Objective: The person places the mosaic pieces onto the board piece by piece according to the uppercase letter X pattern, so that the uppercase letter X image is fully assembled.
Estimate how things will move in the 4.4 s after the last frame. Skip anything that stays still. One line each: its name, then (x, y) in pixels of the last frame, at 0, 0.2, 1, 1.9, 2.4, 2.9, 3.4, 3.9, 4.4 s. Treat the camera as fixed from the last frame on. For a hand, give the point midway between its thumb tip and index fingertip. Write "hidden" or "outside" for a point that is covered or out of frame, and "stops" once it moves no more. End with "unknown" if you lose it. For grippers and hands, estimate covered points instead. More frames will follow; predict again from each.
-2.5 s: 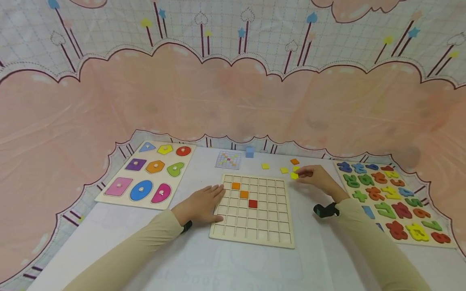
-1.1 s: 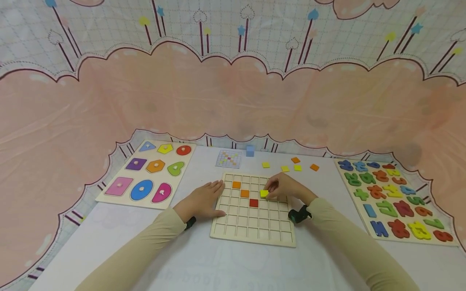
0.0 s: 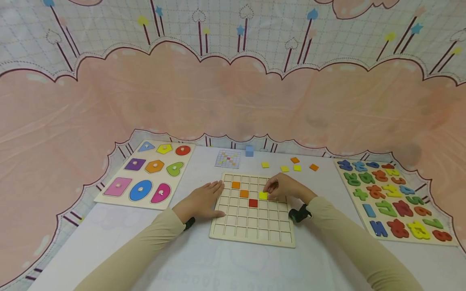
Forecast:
right hand: (261, 196) (261, 196) (273, 183) (293, 164) (291, 168) (290, 171) (290, 174) stops

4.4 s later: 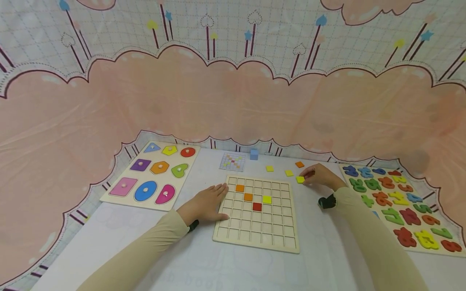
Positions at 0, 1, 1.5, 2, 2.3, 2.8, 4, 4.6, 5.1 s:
yellow square mosaic tile: (300, 179) (301, 179) (295, 179) (283, 187) (279, 191) stops
right hand: (296, 180) (296, 180) (292, 179) (278, 189) (274, 191) (272, 192) (272, 192) (276, 187) (290, 173)

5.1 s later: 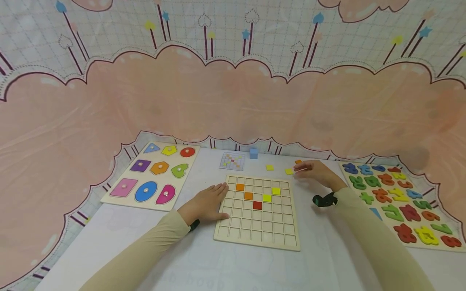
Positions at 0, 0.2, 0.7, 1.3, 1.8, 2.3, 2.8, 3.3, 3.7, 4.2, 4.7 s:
yellow square mosaic tile: (289, 171) (289, 171) (289, 172) (289, 175) (293, 178) (295, 180) (296, 180) (285, 183) (273, 188) (258, 197) (249, 207)
right hand: (289, 172) (290, 169) (286, 171) (285, 175) (289, 179) (290, 180) (292, 180) (281, 184) (269, 190) (255, 199) (245, 210)

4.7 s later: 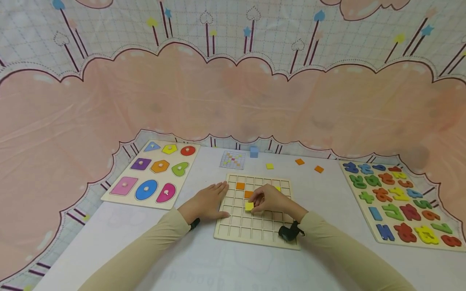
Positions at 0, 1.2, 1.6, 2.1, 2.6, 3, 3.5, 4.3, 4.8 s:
right hand: (246, 208) (245, 211) (253, 196) (270, 171) (271, 163) (268, 163) (265, 167) (272, 168) (273, 169)

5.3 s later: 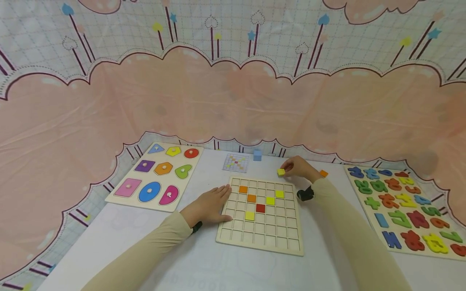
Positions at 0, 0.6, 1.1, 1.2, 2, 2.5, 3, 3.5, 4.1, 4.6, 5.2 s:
yellow square mosaic tile: (281, 172) (281, 174) (273, 183) (270, 187) (246, 216) (240, 222) stops
right hand: (277, 173) (277, 175) (269, 185) (267, 189) (242, 217) (236, 223) (239, 222) (237, 223) (239, 224) (247, 214) (272, 186)

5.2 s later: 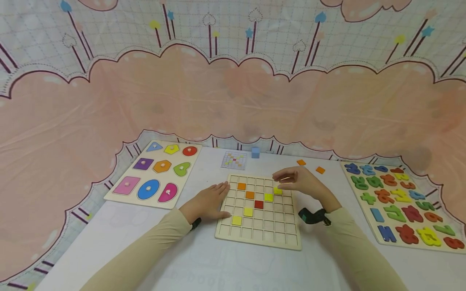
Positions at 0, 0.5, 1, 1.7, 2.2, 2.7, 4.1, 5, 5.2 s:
orange square mosaic tile: (320, 170) (320, 170) (320, 170) (320, 170) (318, 171) (316, 173) (304, 179) (277, 195) (273, 202)
right hand: (270, 182) (300, 165) (317, 164) (316, 167) (312, 172) (310, 173) (300, 180) (274, 197) (270, 204)

